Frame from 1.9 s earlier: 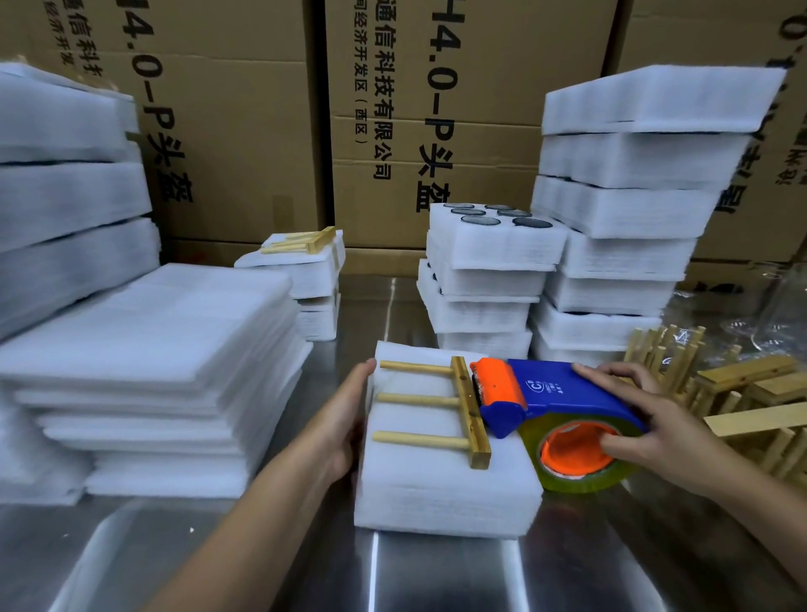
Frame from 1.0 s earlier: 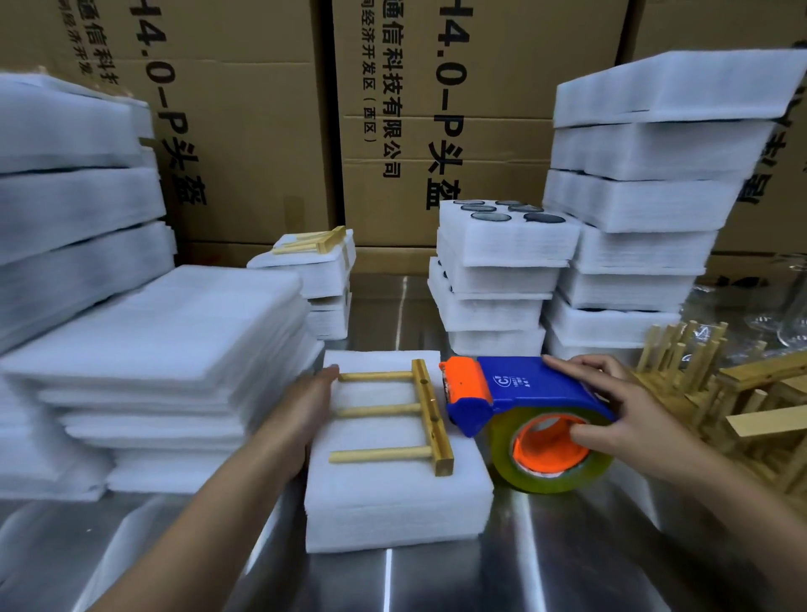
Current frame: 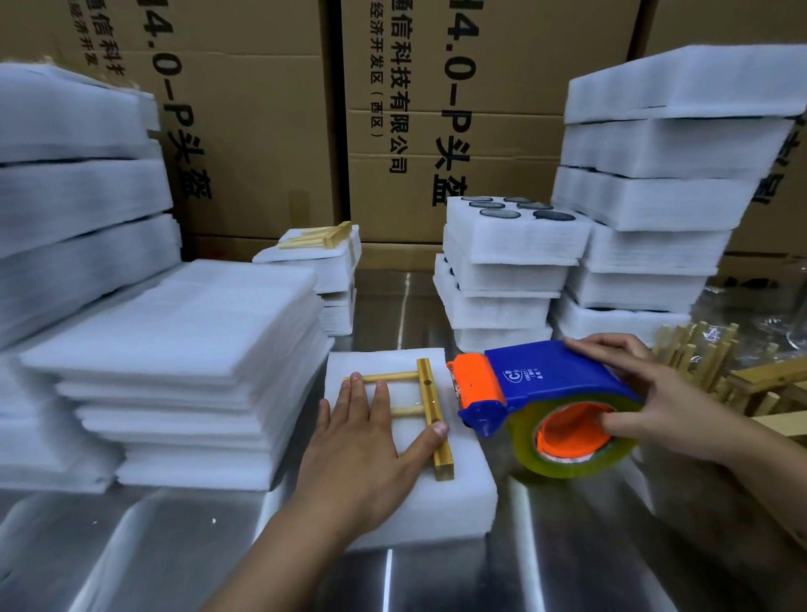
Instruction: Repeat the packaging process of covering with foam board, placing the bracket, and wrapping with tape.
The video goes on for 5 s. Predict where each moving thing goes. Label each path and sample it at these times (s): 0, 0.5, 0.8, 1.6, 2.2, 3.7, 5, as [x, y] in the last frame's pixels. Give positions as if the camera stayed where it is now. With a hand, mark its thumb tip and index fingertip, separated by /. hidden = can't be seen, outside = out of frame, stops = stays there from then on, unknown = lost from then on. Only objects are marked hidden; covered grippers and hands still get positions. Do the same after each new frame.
blue and orange tape dispenser: [547, 400] [576, 393] [598, 400] [564, 418] [600, 408] [596, 377] [632, 428]
left hand: [441, 429]/[383, 361] [440, 428]/[382, 362] [440, 427]/[380, 365] [485, 369]/[439, 329] [461, 384]/[442, 343] [464, 394]/[450, 342] [370, 370]/[339, 332]
right hand: [589, 418]/[566, 342] [620, 410]/[590, 332] [640, 412]/[594, 345] [594, 447]/[545, 369] [614, 406]/[589, 357] [587, 411]/[583, 349] [466, 388]/[427, 397]

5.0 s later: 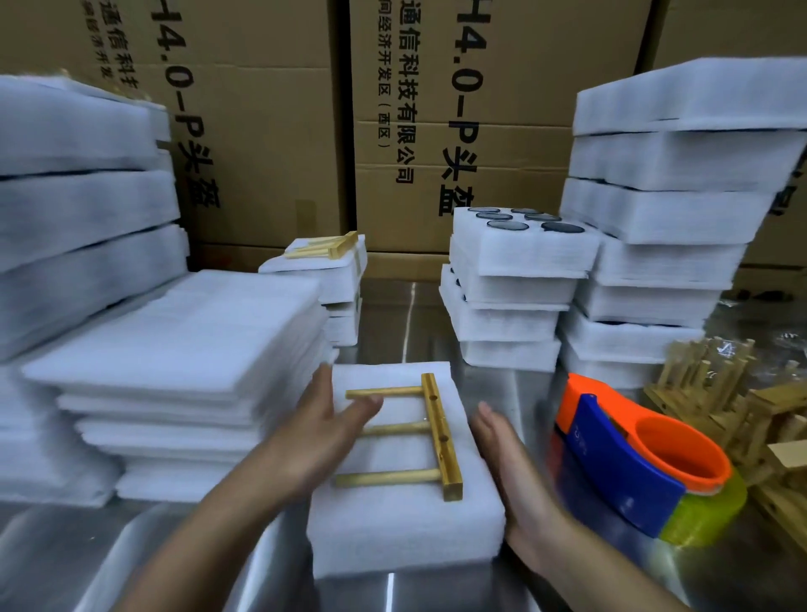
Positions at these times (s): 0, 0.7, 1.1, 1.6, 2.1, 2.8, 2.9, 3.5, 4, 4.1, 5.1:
covered white foam block: [403, 469] [442, 423] [425, 373] [379, 219] [296, 212] [308, 229] stops
wooden three-peg bracket: [424, 432] [459, 395] [429, 337] [385, 193] [305, 182] [308, 200] stops
foam tray holding six glasses: [522, 241] [522, 241] [522, 241] [522, 241] [522, 241] [522, 241] [522, 241] [494, 227] [461, 366] [465, 415] [472, 470]
left hand: [375, 385]/[343, 345] [402, 392]/[387, 376] [359, 361]/[389, 360] [361, 377]/[371, 371] [403, 388]/[397, 381] [408, 399]/[412, 389] [410, 402]/[413, 391] [401, 398]/[414, 392] [372, 374]/[401, 384] [362, 374]/[391, 380] [387, 388]/[384, 377]
right hand: [473, 405]/[433, 414] [498, 399]/[463, 387] [469, 356]/[467, 336] [419, 218]/[441, 201] [310, 189]/[343, 198] [473, 246]/[450, 210] [524, 246]/[503, 200] [530, 247]/[515, 219] [506, 448]/[484, 400] [502, 513]/[480, 460] [418, 450]/[400, 412]

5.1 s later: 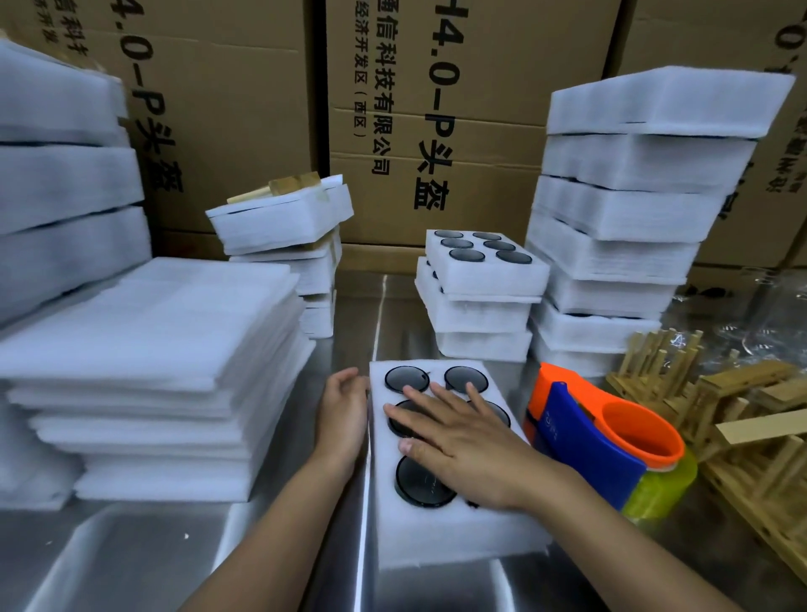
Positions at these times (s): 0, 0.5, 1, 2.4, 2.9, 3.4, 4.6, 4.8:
foam tray holding six glasses: [451, 457] [475, 536] stops
thin white foam sheet: [151, 315] [151, 315] [238, 292] [461, 442] [463, 437] [468, 445] stops
wooden three-peg bracket: hidden hidden hidden hidden hidden [754, 387] [514, 382] [511, 399]
right hand: [400, 438]/[380, 401] [259, 382]/[262, 306] [316, 297]/[311, 282] [540, 496]/[543, 502] [565, 450]/[557, 449] [731, 455]/[702, 420] [529, 422]/[558, 408] [535, 437]/[545, 430]

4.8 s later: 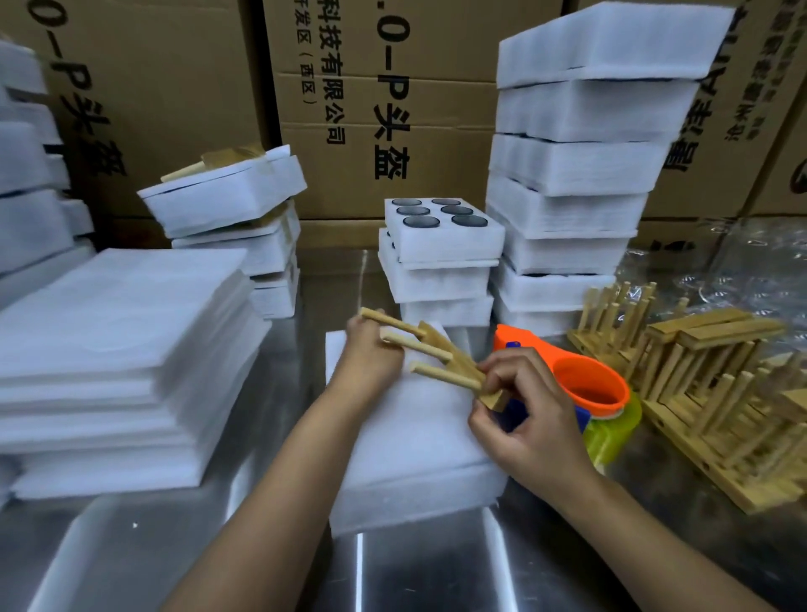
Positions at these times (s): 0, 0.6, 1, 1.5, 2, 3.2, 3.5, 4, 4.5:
blue and orange tape dispenser: [580, 391] [580, 391] [580, 391] [542, 380] [535, 295] [493, 285] [455, 294] [443, 289] [548, 285]
wooden three-peg bracket: [444, 360] [430, 378] stops
left hand: [387, 343]/[403, 338] [339, 298]/[360, 283] [382, 310]/[404, 313] [352, 296]/[379, 292] [364, 290]/[395, 281] [354, 297]/[380, 304] [321, 298]/[351, 304] [330, 283]/[336, 301] [316, 274]/[321, 304]
right hand: [478, 396]/[487, 388] [477, 411]/[466, 412] [490, 418]/[456, 407] [530, 406]/[546, 338] [556, 299]/[541, 292] [504, 329]/[490, 296] [473, 406]/[465, 283] [486, 342]/[478, 260] [592, 323]/[587, 222]

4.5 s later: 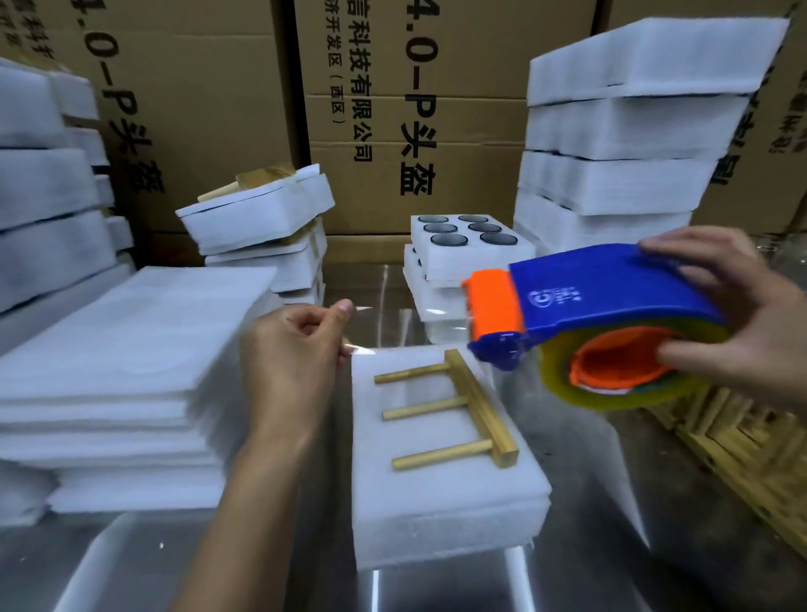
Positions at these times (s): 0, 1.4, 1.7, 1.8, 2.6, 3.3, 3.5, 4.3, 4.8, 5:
blue and orange tape dispenser: [599, 318] [592, 378] [592, 389] [592, 394] [582, 411] [582, 412] [587, 408] [638, 401] [601, 415] [600, 417]
left hand: [347, 295]/[351, 327] [335, 426]/[327, 426] [339, 436]/[336, 435] [337, 444]/[337, 438] [395, 394]/[411, 407] [497, 392]/[453, 350] [503, 401]/[451, 348] stops
right hand: [639, 354]/[637, 249] [647, 396]/[591, 322] [641, 408]/[590, 334] [635, 413]/[589, 339] [617, 431]/[592, 354] [618, 430]/[589, 355] [627, 430]/[601, 349] [676, 398]/[616, 348] [617, 399]/[566, 367] [610, 406]/[560, 369]

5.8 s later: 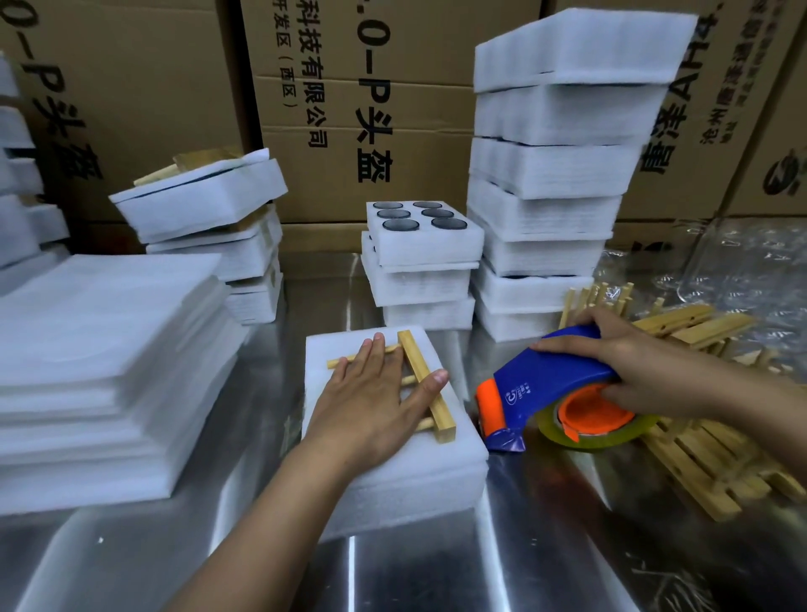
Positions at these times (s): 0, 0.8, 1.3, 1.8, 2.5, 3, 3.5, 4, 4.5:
blue and orange tape dispenser: [564, 389] [592, 326] [522, 374] [535, 378] [545, 385] stops
foam tray holding six glasses: [403, 500] [403, 500] [403, 500] [403, 500] [403, 500] [394, 499] [405, 502] [405, 522] [383, 480]
thin white foam sheet: [388, 409] [388, 409] [388, 409] [388, 409] [388, 409] [386, 408] [396, 403] [395, 415] [371, 373]
wooden three-peg bracket: [420, 380] [420, 380] [420, 380] [420, 380] [420, 380] [408, 386] [418, 382] [421, 391] [397, 346]
left hand: [442, 376]/[404, 332] [443, 377]/[403, 333] [441, 377]/[403, 333] [443, 377]/[401, 331] [400, 335]/[366, 302] [304, 346]/[350, 364] [294, 350]/[345, 351] [335, 371]/[357, 374] [309, 333]/[342, 335]
right hand: [588, 378]/[527, 339] [602, 332]/[548, 262] [547, 432]/[531, 352] [487, 399]/[471, 362] [425, 355]/[411, 348] [423, 356]/[409, 347] [444, 347]/[411, 342] [440, 361]/[418, 332] [425, 399]/[419, 326]

